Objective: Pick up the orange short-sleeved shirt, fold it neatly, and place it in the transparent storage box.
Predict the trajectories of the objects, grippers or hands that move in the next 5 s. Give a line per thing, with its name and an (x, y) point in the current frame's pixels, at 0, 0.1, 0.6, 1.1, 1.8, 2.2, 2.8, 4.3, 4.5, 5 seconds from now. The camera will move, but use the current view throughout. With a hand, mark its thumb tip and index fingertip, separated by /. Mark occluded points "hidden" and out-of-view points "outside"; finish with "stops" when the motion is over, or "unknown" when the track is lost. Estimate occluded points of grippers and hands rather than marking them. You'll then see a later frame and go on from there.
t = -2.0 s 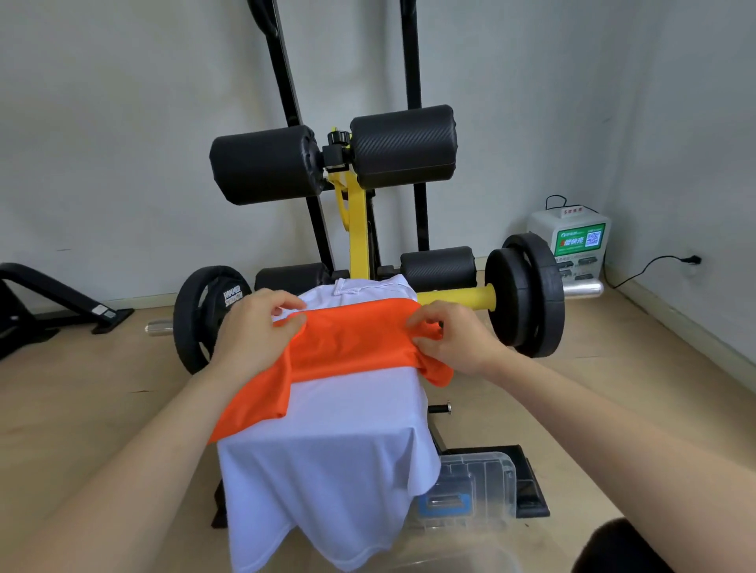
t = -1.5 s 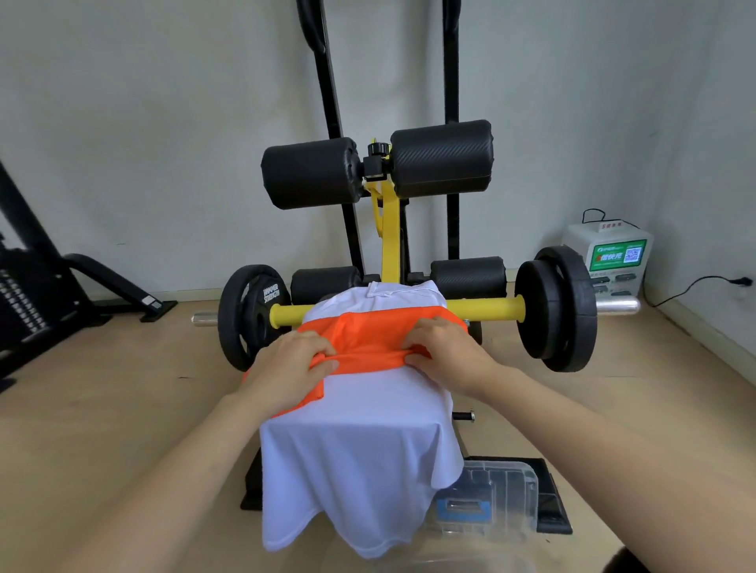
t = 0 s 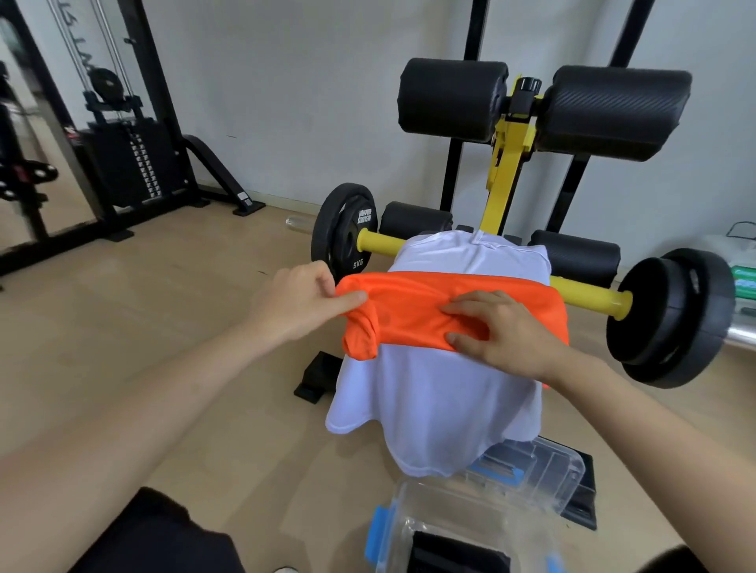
orange short-sleeved shirt: (437, 310) (436, 310) (438, 311) (434, 311) (441, 301) (443, 302) (455, 301) (435, 294) (410, 292) (422, 304)
left hand: (363, 295)/(331, 300) (381, 318)/(345, 307) (344, 334)/(357, 311) (304, 303)/(324, 293) (354, 258)/(361, 256) (357, 293)/(362, 292) (325, 297)/(332, 293) (318, 278)/(310, 241) (278, 268)/(267, 230) (348, 242)/(367, 195)
right hand: (448, 336)/(439, 308) (445, 334)/(439, 307) (438, 334)/(436, 307) (437, 335)/(434, 308) (505, 269)/(494, 267) (450, 306)/(450, 287) (343, 323)/(344, 289) (449, 333)/(443, 305) (401, 346)/(397, 305) (477, 324)/(471, 310)

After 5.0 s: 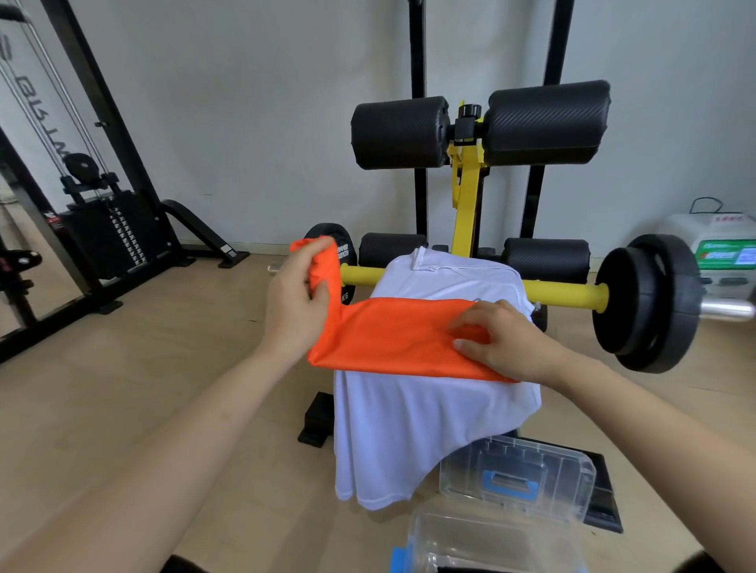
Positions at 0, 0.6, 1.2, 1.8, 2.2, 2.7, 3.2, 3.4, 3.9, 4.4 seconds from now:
orange short-sleeved shirt: (396, 334) (435, 332) (455, 342) (451, 335) (437, 337) (444, 339) (481, 337) (492, 330) (489, 333) (491, 340)
left hand: (316, 287)/(327, 241) (439, 345)/(439, 308) (472, 306)/(473, 307) (454, 343)/(454, 330) (376, 333)/(356, 337) (383, 346)/(371, 334) (462, 300)/(457, 296) (513, 355)/(512, 337) (478, 375)/(498, 360) (482, 333)/(450, 343)
right hand: (451, 345)/(445, 332) (476, 348)/(467, 311) (488, 362)/(485, 317) (498, 337)/(490, 313) (473, 352)/(468, 329) (477, 362)/(474, 324) (498, 371)/(491, 327) (504, 370)/(501, 343) (497, 357)/(488, 328) (496, 372)/(492, 328)

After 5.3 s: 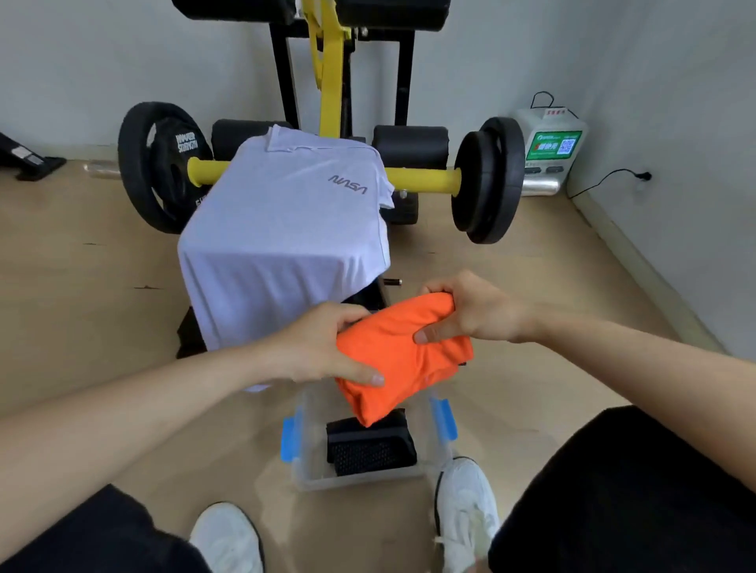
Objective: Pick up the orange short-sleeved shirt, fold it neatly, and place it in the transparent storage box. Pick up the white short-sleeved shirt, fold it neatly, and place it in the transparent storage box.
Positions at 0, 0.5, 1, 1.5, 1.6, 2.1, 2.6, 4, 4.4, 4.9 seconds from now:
orange short-sleeved shirt: (399, 352) (382, 406) (370, 441) stops
white short-sleeved shirt: (289, 230) (289, 230) (289, 230) (289, 230) (289, 230) (303, 216) (311, 229) (304, 229) (312, 201) (304, 221)
left hand: (379, 383)/(379, 340) (352, 408)/(345, 389) (341, 447)/(337, 419) (344, 415)/(352, 404) (344, 391)/(350, 377) (316, 252)/(313, 237) (325, 233)/(324, 231) (299, 110)/(298, 107) (271, 71)/(273, 71) (233, 83)/(229, 84)
right hand: (419, 344)/(430, 324) (402, 395)/(402, 381) (404, 436)/(398, 412) (399, 395)/(387, 379) (391, 369)/(380, 356) (367, 221)/(377, 206) (368, 204)/(368, 183) (401, 184)/(402, 185) (412, 119)/(416, 111) (386, 101)/(384, 98)

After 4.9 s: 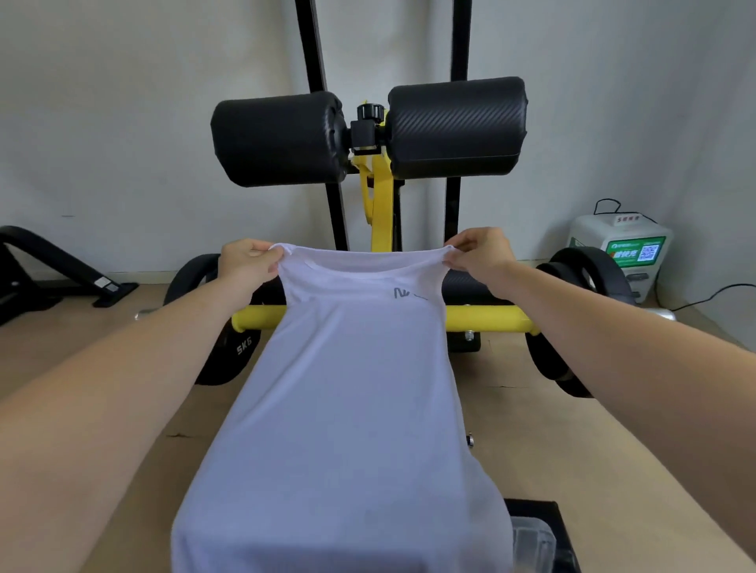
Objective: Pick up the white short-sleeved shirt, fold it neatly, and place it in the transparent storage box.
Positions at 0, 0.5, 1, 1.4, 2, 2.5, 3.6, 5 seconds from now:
white short-sleeved shirt: (354, 419) (352, 447) (347, 453) (361, 484) (384, 505) (367, 550) (355, 502) (367, 399)
left hand: (280, 249)/(275, 251) (243, 319)/(241, 318) (221, 389)/(240, 377) (345, 528)/(361, 476) (388, 570)/(395, 517) outside outside (328, 391)/(332, 378)
right hand: (451, 255)/(448, 250) (455, 320)/(451, 319) (468, 381)/(457, 374) (501, 536)/(507, 506) outside outside outside (478, 387)/(484, 401)

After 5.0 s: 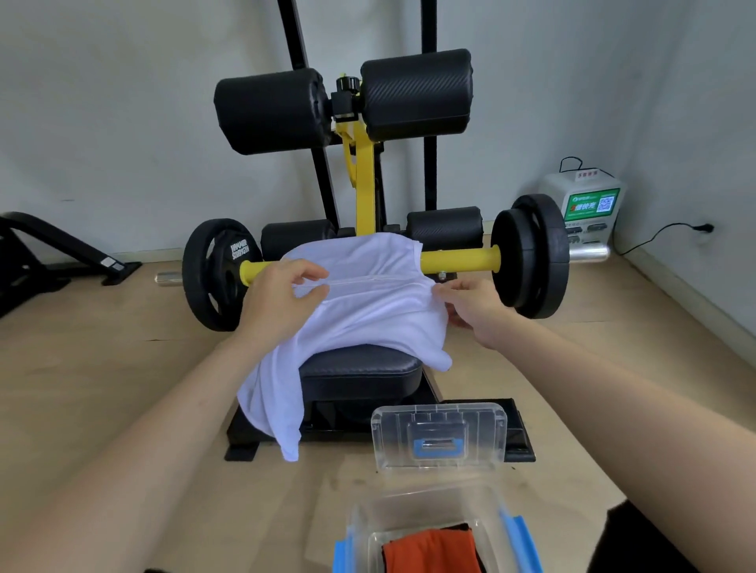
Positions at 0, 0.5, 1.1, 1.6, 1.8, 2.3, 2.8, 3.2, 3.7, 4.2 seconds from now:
white short-sleeved shirt: (354, 301) (353, 304) (338, 321) (325, 327) (330, 338) (316, 341) (327, 336) (342, 328) stops
left hand: (325, 288)/(327, 279) (341, 342)/(337, 342) (354, 390)/(344, 354) (326, 367)/(319, 371) (309, 364)/(303, 360) (228, 334)/(229, 338) (235, 337)/(237, 320) (322, 382)/(328, 348) (286, 300)/(273, 283) (278, 324)/(268, 300)
right hand: (434, 288)/(438, 297) (433, 354)/(435, 333) (403, 344)/(395, 334) (341, 344)/(331, 339) (345, 323)/(350, 329) (345, 284)/(342, 288) (372, 292)/(355, 272) (428, 312)/(431, 303) (416, 288)/(416, 292) (415, 307)/(413, 298)

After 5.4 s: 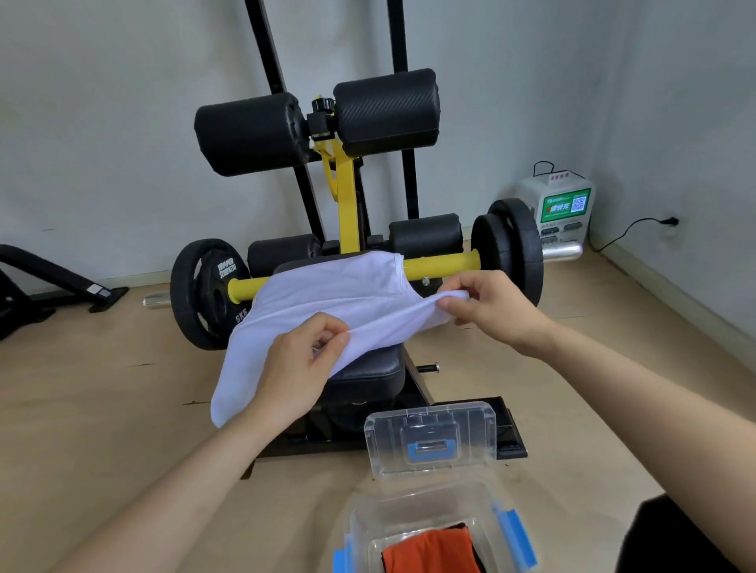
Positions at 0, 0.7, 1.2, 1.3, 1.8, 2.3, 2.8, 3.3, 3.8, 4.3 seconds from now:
white short-sleeved shirt: (331, 307) (341, 299) (336, 286) (337, 279) (343, 283) (316, 311) (307, 344) (296, 345) (286, 351) (290, 348)
left hand: (343, 336)/(346, 338) (281, 346)/(295, 334) (275, 261)/(281, 261) (279, 246)/(283, 249) (326, 292)/(323, 276) (339, 340)/(335, 341) (305, 393)/(309, 378) (283, 392)/(254, 393) (221, 388)/(217, 392) (143, 362)/(163, 344)
right hand: (443, 302)/(442, 307) (439, 252)/(434, 258) (420, 238)/(424, 232) (417, 232)/(422, 227) (392, 272)/(390, 256) (368, 315)/(374, 320) (330, 353)/(320, 332) (316, 361)/(297, 336) (315, 359)/(300, 313) (312, 355)/(303, 315)

